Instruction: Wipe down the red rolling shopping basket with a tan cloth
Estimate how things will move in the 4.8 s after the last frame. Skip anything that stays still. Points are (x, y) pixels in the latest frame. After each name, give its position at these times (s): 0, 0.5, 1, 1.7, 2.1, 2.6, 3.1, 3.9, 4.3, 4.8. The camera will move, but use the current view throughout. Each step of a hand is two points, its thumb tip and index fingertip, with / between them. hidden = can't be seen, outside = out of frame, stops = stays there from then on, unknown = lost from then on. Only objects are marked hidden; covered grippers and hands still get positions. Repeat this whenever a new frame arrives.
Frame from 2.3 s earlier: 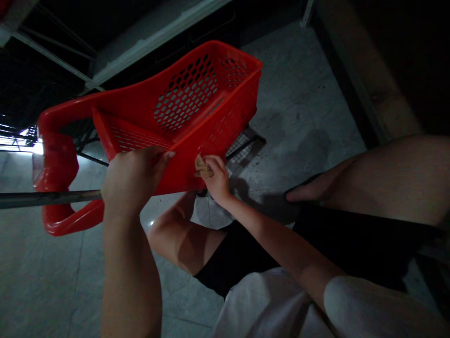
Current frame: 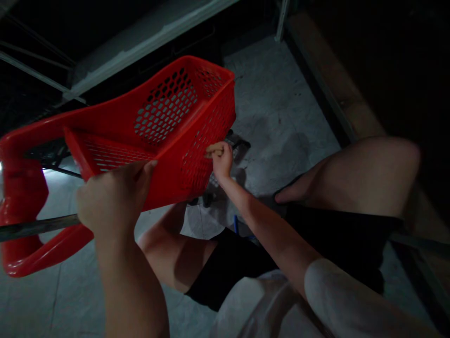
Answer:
red rolling shopping basket: (141, 147) (137, 149) (131, 154) (133, 150) (116, 152) (123, 167) (151, 154) (135, 150) (133, 153) (129, 154)
tan cloth: (214, 150) (210, 161) (230, 84) (198, 103) (161, 131) (46, 216) (134, 192) (129, 185) (179, 193) (138, 218)
left hand: (148, 163)/(136, 167) (148, 161)/(139, 169) (143, 173)/(140, 182) (160, 151)/(163, 160) (157, 158)/(144, 129) (96, 232)/(74, 212) (151, 191)/(153, 187) (151, 190)/(149, 183) (180, 192)/(180, 187) unknown
right hand: (216, 153)/(214, 144) (208, 164)/(207, 159) (229, 94)/(227, 80) (197, 107)/(188, 99) (149, 137)/(143, 140) (109, 166)/(123, 174) (169, 159)/(155, 156) (145, 167)/(179, 163) (137, 166)/(165, 165) (134, 166)/(162, 165)

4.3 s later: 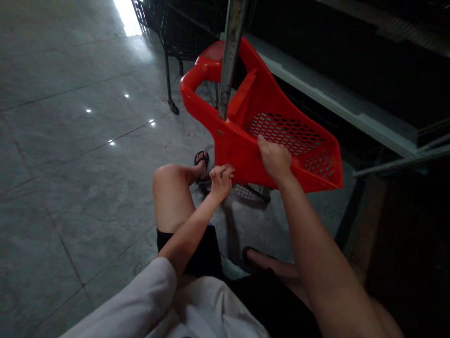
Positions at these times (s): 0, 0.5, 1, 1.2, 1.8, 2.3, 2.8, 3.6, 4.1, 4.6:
red rolling shopping basket: (264, 130) (261, 127) (275, 146) (285, 151) (331, 180) (352, 179) (367, 191) (332, 174) (335, 160) (328, 166)
tan cloth: (226, 171) (214, 157) (186, 123) (207, 159) (276, 154) (307, 209) (309, 192) (309, 166) (354, 142) (280, 174)
right hand: (259, 138)/(257, 153) (257, 136)/(256, 151) (271, 154)/(266, 162) (282, 166)/(276, 173) (326, 192)/(311, 191) (385, 203)/(380, 192) (429, 240)/(434, 222) (384, 189)/(355, 195) (400, 176)/(374, 182) (427, 184)/(398, 191)

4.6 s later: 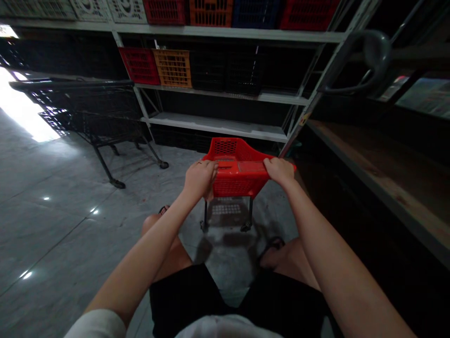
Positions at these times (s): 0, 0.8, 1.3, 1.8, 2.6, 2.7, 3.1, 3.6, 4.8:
red rolling shopping basket: (236, 171) (237, 166) (236, 165) (236, 170) (239, 171) (239, 174) (242, 177) (247, 182) (253, 178)
tan cloth: (209, 191) (221, 174) (234, 175) (206, 189) (241, 201) (247, 207) (254, 215) (259, 173) (267, 181)
left hand: (218, 166)/(218, 166) (223, 149)/(220, 152) (234, 160)/(227, 150) (216, 178)/(208, 179) (234, 183)/(239, 186) (242, 189)/(245, 189) (273, 199)/(271, 201) (266, 160)/(261, 160) (266, 177)/(272, 173)
right hand: (267, 159)/(268, 166) (252, 159)/(253, 167) (254, 160)/(256, 168) (264, 165)/(266, 171) (248, 181)/(248, 188) (253, 185)/(256, 197) unknown

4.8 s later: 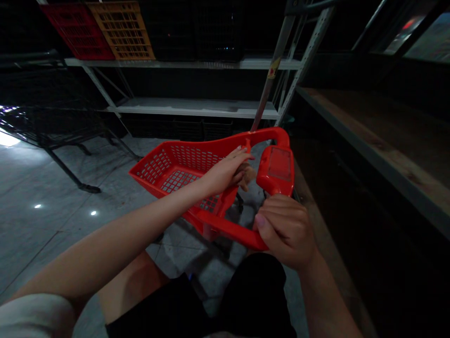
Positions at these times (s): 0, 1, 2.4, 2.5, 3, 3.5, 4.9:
red rolling shopping basket: (212, 183) (211, 190) (211, 181) (211, 179) (208, 172) (204, 167) (218, 165)
tan cloth: (245, 176) (235, 198) (184, 199) (167, 189) (213, 182) (192, 178) (210, 174)
left hand: (243, 170)/(252, 164) (232, 193)/(243, 197) (182, 196)/(191, 182) (170, 190)/(176, 177) (214, 206)/(211, 188) (214, 204)/(200, 186) (205, 174)/(209, 171)
right hand: (255, 214)/(263, 239) (254, 200)/(262, 222) (247, 179)/(254, 193) (245, 180)/(252, 192) (237, 173)/(246, 183) (222, 166)/(238, 176) (264, 174)/(271, 178)

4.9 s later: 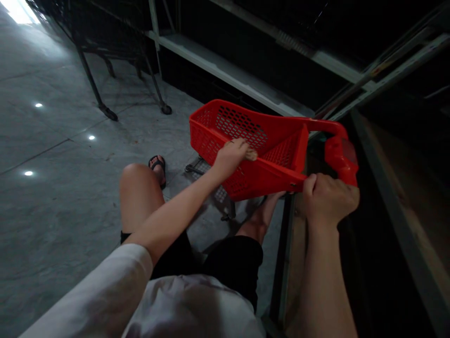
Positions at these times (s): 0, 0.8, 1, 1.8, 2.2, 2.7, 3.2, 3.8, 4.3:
red rolling shopping basket: (264, 148) (276, 161) (273, 159) (269, 162) (260, 160) (258, 163) (262, 165) (262, 160) (262, 160)
tan cloth: (250, 154) (237, 173) (206, 160) (198, 180) (230, 229) (212, 205) (206, 209) (218, 213) (245, 169)
left hand: (246, 151)/(249, 150) (234, 166)/(234, 165) (208, 153)/(210, 154) (193, 179)/(195, 178) (223, 218)/(224, 215) (205, 195)/(207, 194) (205, 203)/(210, 203) (216, 202)/(221, 199) (224, 174)/(232, 156)
right hand: (313, 177)/(309, 183) (273, 168)/(275, 176) (270, 165)/(272, 174) (262, 178)/(267, 185) (279, 177)/(279, 182) (268, 175)/(268, 178) (243, 204)/(242, 210) (243, 207)/(245, 209) (249, 166)/(246, 162)

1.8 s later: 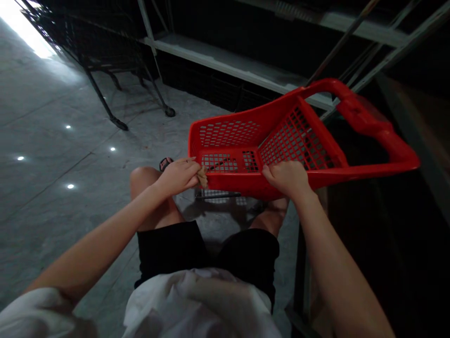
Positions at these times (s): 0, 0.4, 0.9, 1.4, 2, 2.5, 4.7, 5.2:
red rolling shopping basket: (274, 150) (264, 149) (263, 153) (265, 154) (265, 149) (264, 149) (247, 175) (243, 171)
tan cloth: (202, 177) (238, 223) (217, 200) (211, 204) (224, 208) (249, 160) (237, 170) (235, 171)
left hand: (196, 176)/(199, 175) (230, 212)/(231, 209) (209, 191)/(211, 189) (209, 199)/(214, 198) (220, 197)/(225, 194) (226, 168)/(232, 148) (230, 161)/(223, 167) (210, 169)/(205, 175)
right hand: (267, 168)/(274, 175) (287, 166)/(288, 171) (275, 164)/(276, 168) (249, 196)/(250, 203) (250, 200)/(253, 201) (253, 157)/(250, 154) (235, 171)/(236, 169) (237, 173)/(235, 169)

